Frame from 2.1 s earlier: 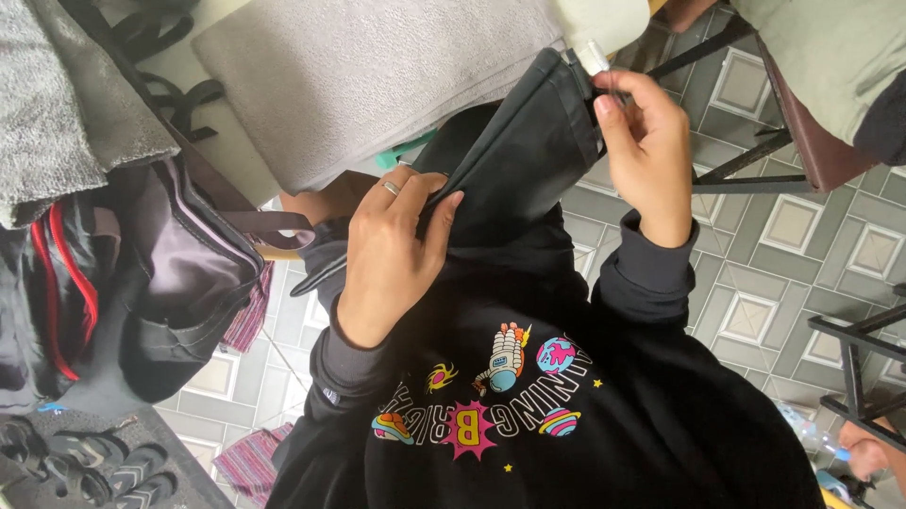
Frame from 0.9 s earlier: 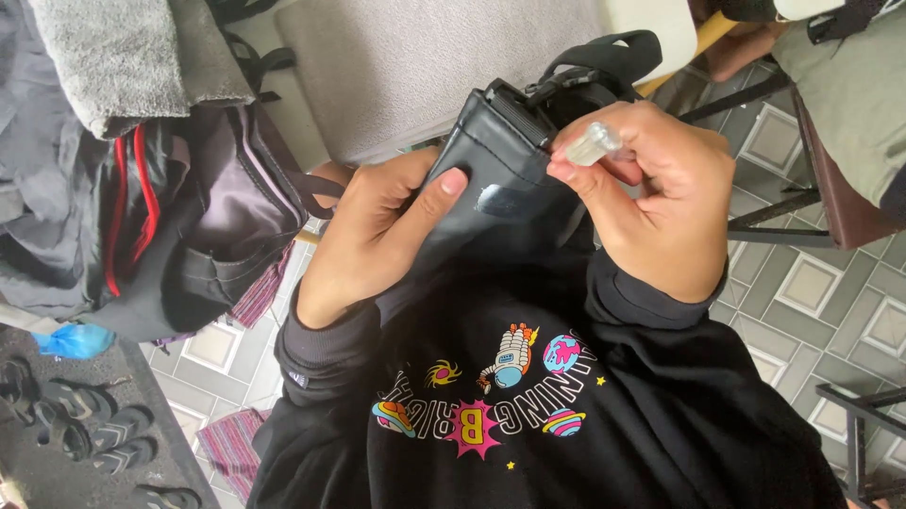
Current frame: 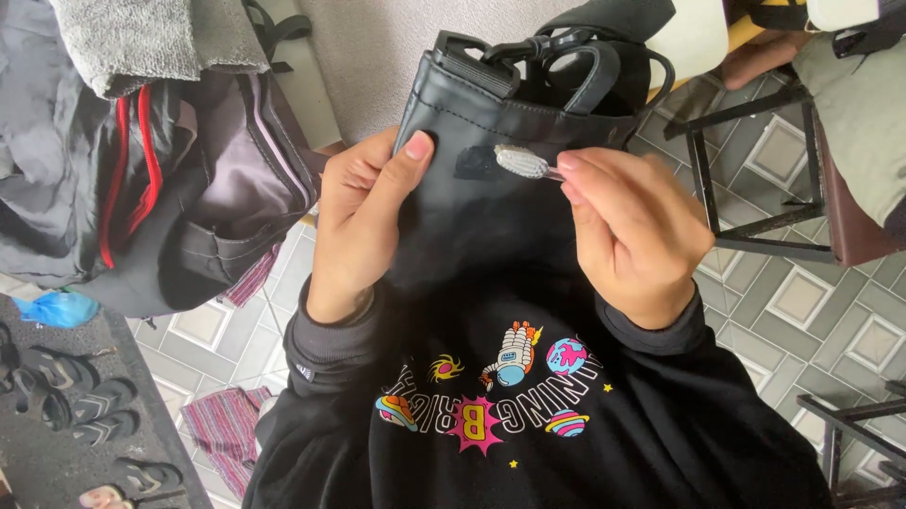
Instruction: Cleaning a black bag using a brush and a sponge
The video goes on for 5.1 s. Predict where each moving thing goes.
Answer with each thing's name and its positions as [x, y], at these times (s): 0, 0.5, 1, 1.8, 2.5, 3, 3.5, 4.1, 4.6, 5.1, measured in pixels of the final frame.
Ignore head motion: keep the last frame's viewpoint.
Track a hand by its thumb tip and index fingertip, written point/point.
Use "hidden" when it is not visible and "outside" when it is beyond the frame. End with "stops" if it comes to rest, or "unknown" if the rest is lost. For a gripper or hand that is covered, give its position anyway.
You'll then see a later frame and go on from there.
black leather bag: [510, 177] [500, 173] [494, 179] [496, 177] [491, 175] [493, 167] [494, 165] [493, 154] [478, 99] [478, 47]
clear toothbrush with white bristles: [558, 173] [511, 185] [525, 162] [537, 157] [499, 171] [497, 187] [504, 197] [536, 140] hidden hidden
left hand: [418, 144]/[410, 193] [413, 148]/[414, 194] [405, 151]/[412, 192] [404, 148]/[411, 191] [394, 143]/[418, 165] [399, 145]/[417, 170] [396, 143]/[415, 169] [382, 131]/[413, 129] [373, 19]/[393, 87] outside/[385, 40]
right hand: [568, 171]/[567, 158] [540, 184]/[512, 173] [552, 168]/[530, 150] [550, 162]/[547, 146] [513, 171]/[502, 164] [510, 185]/[502, 179] [513, 201]/[505, 188] [562, 156]/[540, 137] unknown

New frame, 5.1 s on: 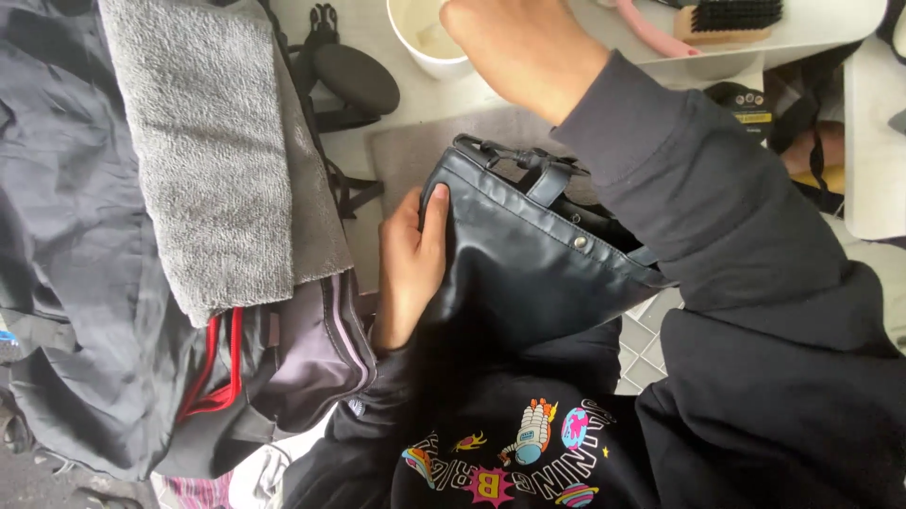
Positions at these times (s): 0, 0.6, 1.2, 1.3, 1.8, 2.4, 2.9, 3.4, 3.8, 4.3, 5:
black leather bag: [527, 254] [532, 265] [510, 275] [510, 274] [500, 278] [499, 277] [501, 277] [505, 277] [509, 282] stops
clear toothbrush with white bristles: hidden hidden [509, 223] [501, 235] [487, 241] [493, 237] [496, 244] [505, 246] [513, 247] [514, 242] [515, 238]
left hand: [442, 184]/[447, 234] [440, 186]/[449, 224] [424, 204]/[449, 213] [420, 205]/[441, 220] [415, 211]/[440, 216] [416, 213]/[441, 217] [420, 212]/[441, 229] [432, 215]/[428, 247] [443, 221]/[439, 246] [446, 222]/[438, 251] [450, 224]/[440, 253]
right hand: [463, 7]/[461, 22] [494, 49]/[496, 49] [541, 229]/[519, 223] [526, 245]/[506, 237] [509, 248]/[494, 248] [516, 243]/[502, 243] [522, 250]/[506, 250] [529, 254]/[513, 252] [534, 253]/[522, 254] [536, 252]/[523, 248] [536, 247]/[521, 243]

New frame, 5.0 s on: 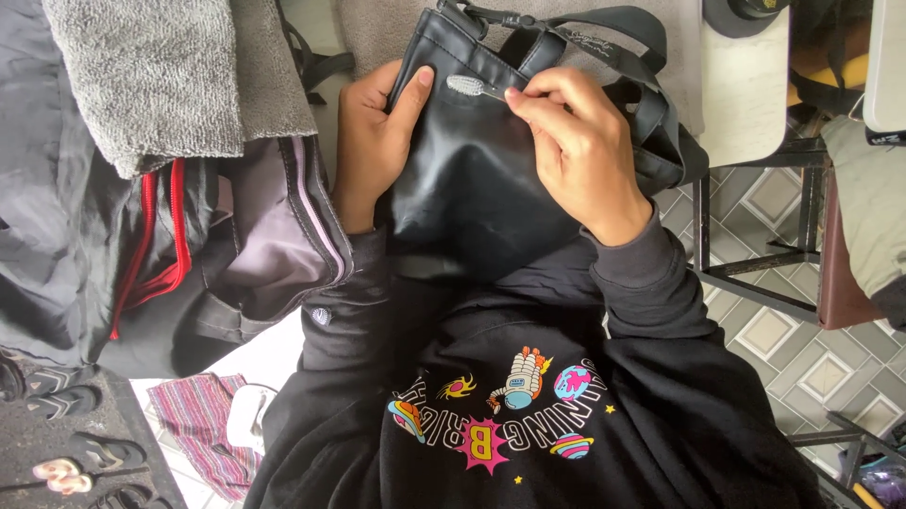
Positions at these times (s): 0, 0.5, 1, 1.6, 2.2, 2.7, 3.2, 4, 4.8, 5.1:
clear toothbrush with white bristles: [503, 93] [512, 99] [511, 108] [518, 101] [517, 102] [531, 102] [531, 110] [503, 97] [497, 118] [491, 114]
left hand: [427, 75]/[415, 115] [427, 75]/[422, 113] [428, 74]/[414, 118] [425, 73]/[414, 116] [424, 73]/[408, 117] [422, 74]/[408, 117] [424, 73]/[411, 116] [406, 67]/[408, 109] stops
right hand: [527, 106]/[509, 99] [534, 111]/[518, 100] [529, 117]/[520, 122] [538, 116]/[522, 109] [542, 114]/[525, 109] [550, 119]/[536, 106] [548, 121]/[537, 115] [522, 111]/[509, 99] [512, 133]/[505, 130] [516, 127]/[498, 117]

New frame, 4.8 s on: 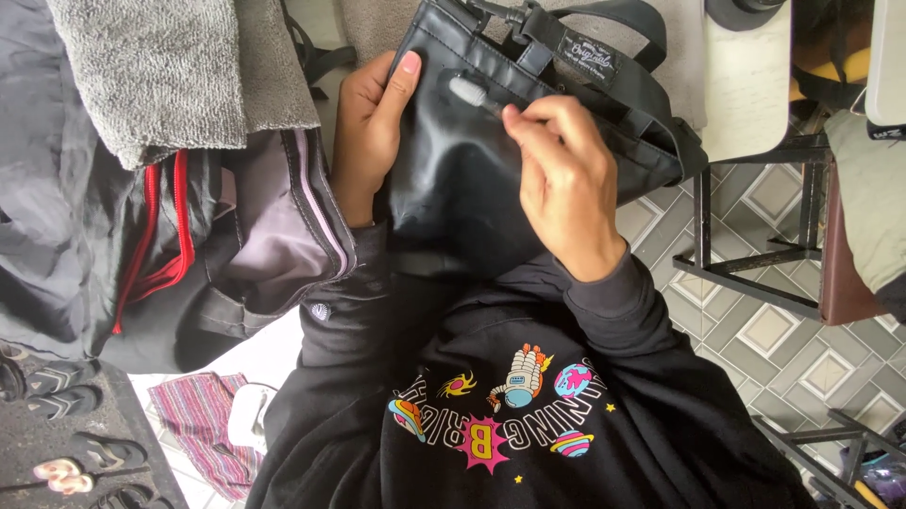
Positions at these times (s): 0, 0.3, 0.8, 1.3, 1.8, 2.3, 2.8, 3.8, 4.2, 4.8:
clear toothbrush with white bristles: [501, 110] [496, 106] [491, 85] [491, 81] [476, 99] [489, 79] [486, 89] [510, 83] [508, 92] [512, 110]
right hand: [517, 125]/[509, 122] [520, 119]/[502, 109] [512, 96]/[498, 88] [512, 92]/[499, 88] [503, 110]/[485, 103] [512, 88]/[499, 84] [510, 102]/[494, 95] [532, 99]/[518, 86] [530, 107]/[516, 97] [529, 122]/[520, 118]

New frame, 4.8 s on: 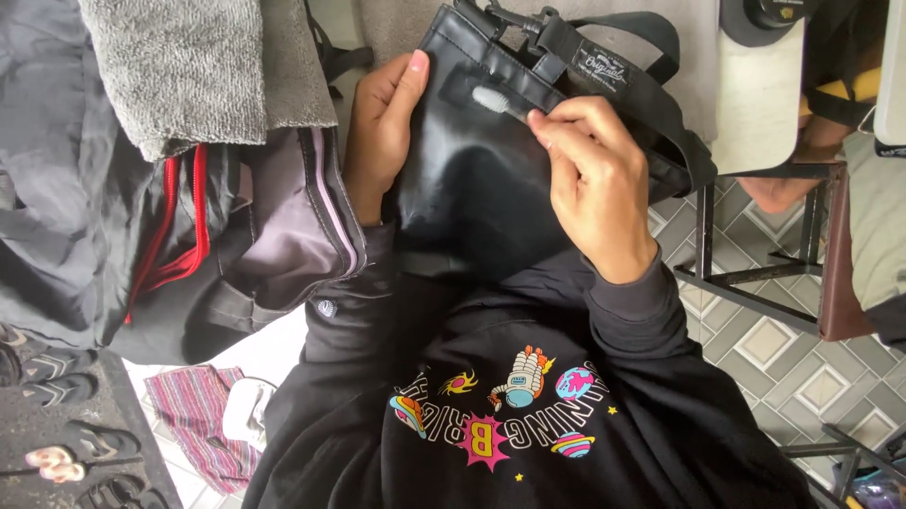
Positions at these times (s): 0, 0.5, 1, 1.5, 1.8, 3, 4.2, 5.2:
clear toothbrush with white bristles: [527, 117] [543, 105] [531, 118] [547, 108] [531, 123] [539, 134] [515, 103] [482, 97]
left hand: [419, 64]/[419, 106] [414, 65]/[419, 106] [419, 63]/[424, 106] [418, 60]/[420, 106] [418, 60]/[422, 106] [462, 123]/[460, 87] [418, 66]/[427, 105] [409, 65]/[414, 102]
right hand: [543, 130]/[534, 126] [565, 127]/[548, 109] [551, 138]/[538, 125] [565, 128]/[555, 118] [547, 139]/[538, 132] [555, 147]/[545, 143] [536, 119]/[522, 112] [509, 105]/[495, 102]

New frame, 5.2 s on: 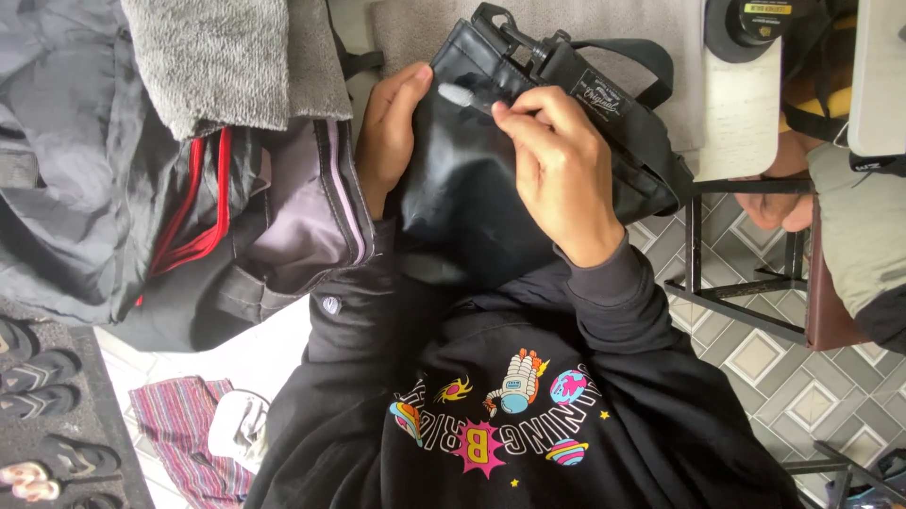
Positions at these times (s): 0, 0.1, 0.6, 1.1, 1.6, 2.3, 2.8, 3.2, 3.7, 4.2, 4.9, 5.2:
clear toothbrush with white bristles: [491, 107] [493, 101] [479, 103] [480, 87] [500, 86] [516, 95] [492, 96] [488, 79] [476, 94] [480, 108] [486, 124] [487, 134]
left hand: [422, 78]/[425, 112] [417, 84]/[445, 102] [409, 101]/[459, 85] [408, 100]/[456, 87] [411, 111]/[456, 94] [411, 112]/[452, 96] [408, 113]/[455, 84] [406, 105]/[454, 88] [388, 95]/[445, 81] [396, 94]/[454, 85] [409, 103]/[453, 96] [412, 102]/[450, 95]
right hand: [516, 115]/[503, 112] [514, 116]/[498, 108] [503, 118]/[485, 107] [502, 102]/[487, 94] [518, 104]/[505, 95] [532, 112]/[521, 101] [508, 110]/[498, 107] [510, 99]/[494, 87] [501, 115]/[483, 101] [496, 120]/[486, 117] [503, 136]/[493, 135] [507, 144]/[495, 140]

